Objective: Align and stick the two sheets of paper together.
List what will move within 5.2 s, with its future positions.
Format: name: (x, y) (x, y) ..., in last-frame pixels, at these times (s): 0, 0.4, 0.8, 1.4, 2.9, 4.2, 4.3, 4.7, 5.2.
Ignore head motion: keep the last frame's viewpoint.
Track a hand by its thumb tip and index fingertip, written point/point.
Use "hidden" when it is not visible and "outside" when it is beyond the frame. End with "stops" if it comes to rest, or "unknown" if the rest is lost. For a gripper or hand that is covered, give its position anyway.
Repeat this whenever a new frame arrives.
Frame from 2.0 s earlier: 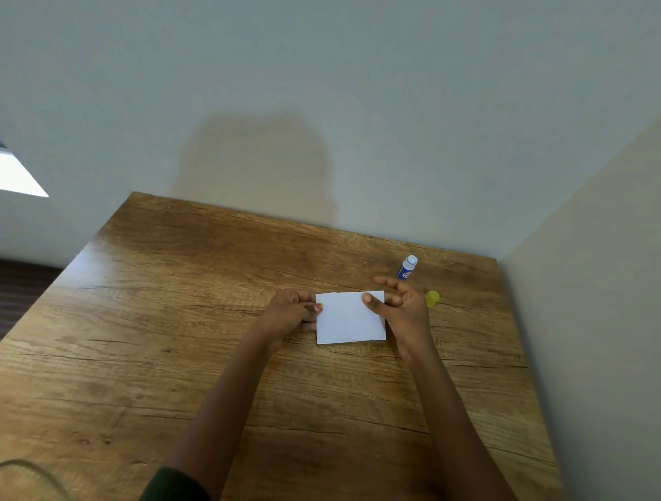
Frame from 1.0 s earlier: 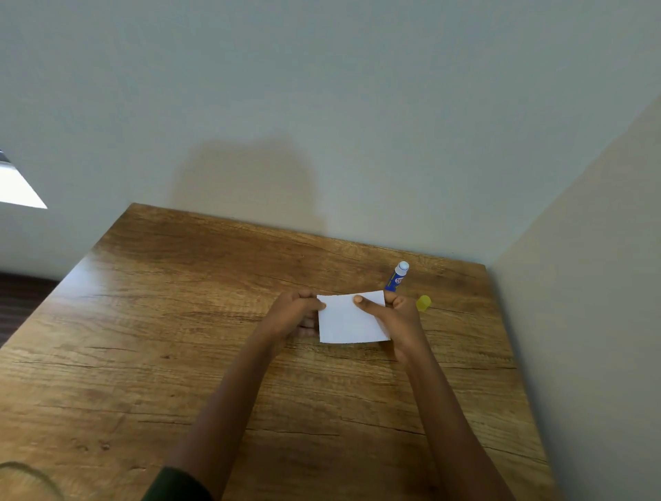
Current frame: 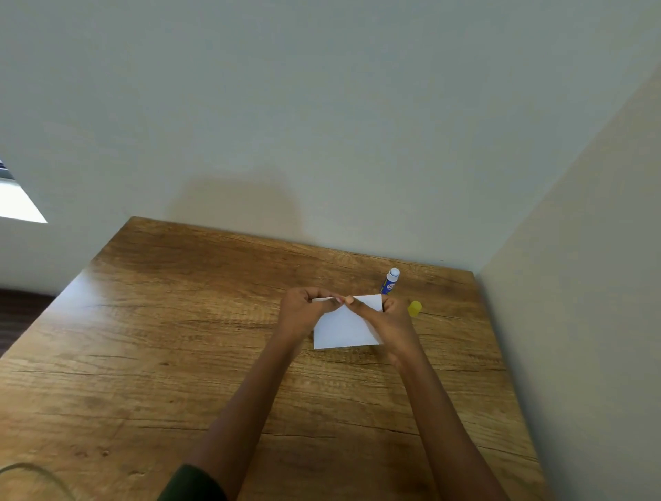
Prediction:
white paper sheets stuck together: (347, 322) (350, 323) (353, 323) (354, 320) (345, 327) (348, 337) (340, 331) (338, 325) (357, 287)
left hand: (339, 298)/(342, 300) (342, 298)/(345, 298) (342, 299)/(345, 301) (328, 297)/(339, 294) (348, 283)/(349, 292) (351, 289)/(350, 294) (340, 284)/(341, 289) (333, 276)/(333, 282) (351, 314)/(336, 282)
right hand: (346, 297)/(355, 300) (363, 298)/(361, 299) (378, 296)/(371, 300) (381, 294)/(373, 297) (369, 305)/(369, 309) (360, 324)/(370, 282) (364, 334)/(373, 291) (369, 326)/(378, 286) (381, 306)/(393, 286)

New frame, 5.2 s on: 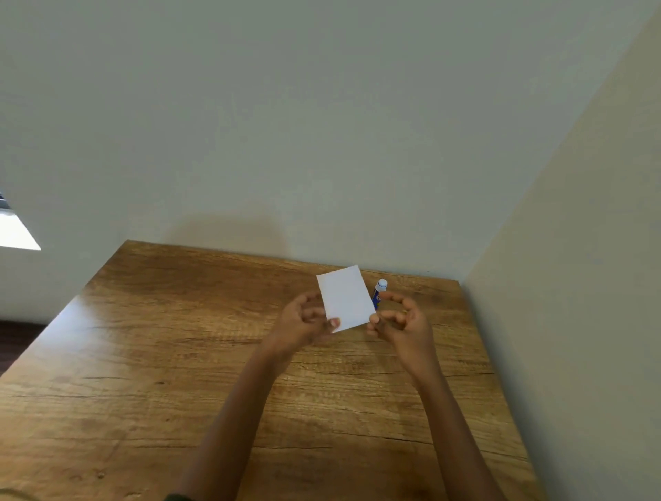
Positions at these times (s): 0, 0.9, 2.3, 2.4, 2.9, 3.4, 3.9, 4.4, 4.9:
white paper sheets stuck together: (346, 299) (341, 296) (351, 291) (346, 296) (346, 320) (339, 328) (328, 336) stops
left hand: (341, 324)/(326, 295) (343, 329)/(331, 300) (336, 311)/(339, 298) (330, 313)/(334, 302) (323, 320)/(327, 317) (308, 324)/(311, 323) (301, 327)/(299, 329) (303, 335)/(301, 334) (287, 331)/(297, 330)
right hand: (370, 315)/(380, 295) (358, 319)/(373, 304) (351, 329)/(353, 310) (371, 320)/(369, 304) (373, 315)/(377, 303) (364, 325)/(371, 323) (354, 332)/(359, 333) (360, 330)/(361, 332) (371, 325)/(371, 327)

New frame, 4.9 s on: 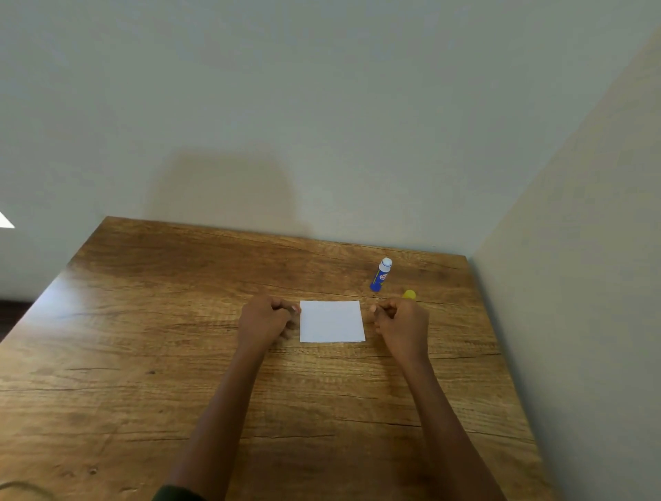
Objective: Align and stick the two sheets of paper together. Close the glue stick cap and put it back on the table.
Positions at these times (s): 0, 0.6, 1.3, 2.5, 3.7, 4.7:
blue glue stick: (381, 275) (379, 272) (354, 291) (354, 289) (366, 280) (354, 286)
left hand: (286, 314)/(296, 313) (294, 293)/(301, 302) (350, 282)/(357, 282) (348, 271)/(359, 271) (364, 262)/(370, 262) (352, 270)/(360, 271)
right hand: (375, 306)/(374, 308) (370, 278)/(376, 285) (347, 295)/(340, 295) (341, 307)/(346, 306) (347, 292)/(361, 295) (350, 297)/(343, 300)

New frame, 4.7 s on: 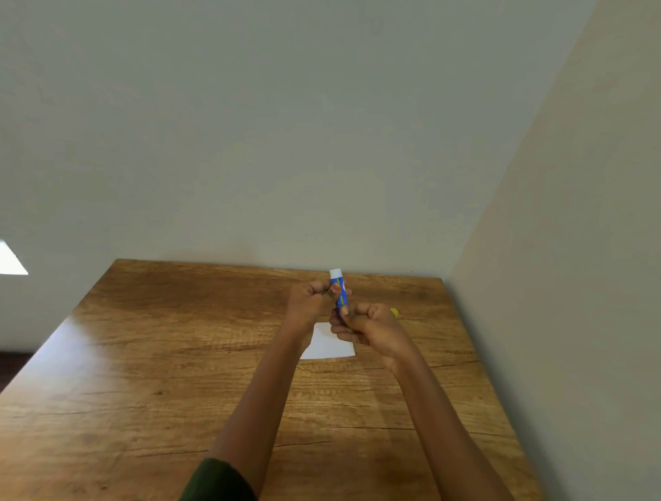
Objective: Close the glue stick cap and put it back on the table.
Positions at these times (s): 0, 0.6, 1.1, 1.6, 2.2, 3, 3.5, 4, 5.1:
left hand: (338, 287)/(346, 288) (339, 289)/(348, 290) (344, 284)/(353, 285) (350, 282)/(359, 285) (348, 283)/(357, 285) (347, 277)/(355, 280) (344, 282)/(353, 284) (342, 288)/(353, 289) (349, 280)/(354, 284)
right hand: (338, 310)/(332, 314) (342, 304)/(330, 314) (348, 304)/(327, 314) (350, 306)/(334, 312) (347, 310)/(334, 308) (343, 311)/(346, 308) (336, 312)/(349, 310) (339, 313)/(342, 310) (334, 306)/(344, 309)

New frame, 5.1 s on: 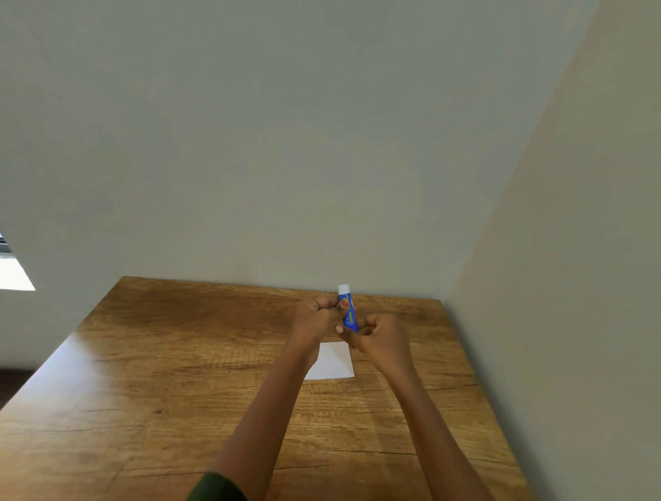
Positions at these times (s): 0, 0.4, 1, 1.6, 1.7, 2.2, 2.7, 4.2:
blue glue stick: (348, 308) (349, 309) (345, 307) (348, 333) (349, 334) (351, 340) (351, 342) (390, 336)
yellow glue stick cap: (393, 334) (393, 334) (393, 334) (393, 334) (392, 333) (364, 304) (356, 312) (393, 321)
left hand: (348, 301)/(353, 304) (347, 303)/(355, 304) (342, 302)/(354, 303) (350, 332)/(348, 321) (351, 335)/(348, 321) (356, 340)/(353, 327) (349, 343)/(355, 343) (350, 342)/(311, 303)
right hand: (334, 326)/(343, 330) (337, 330)/(345, 329) (345, 322)/(343, 332) (394, 341)/(393, 321) (389, 340)/(388, 322) (355, 316)/(362, 308) (343, 321)/(355, 313) (385, 330)/(394, 314)

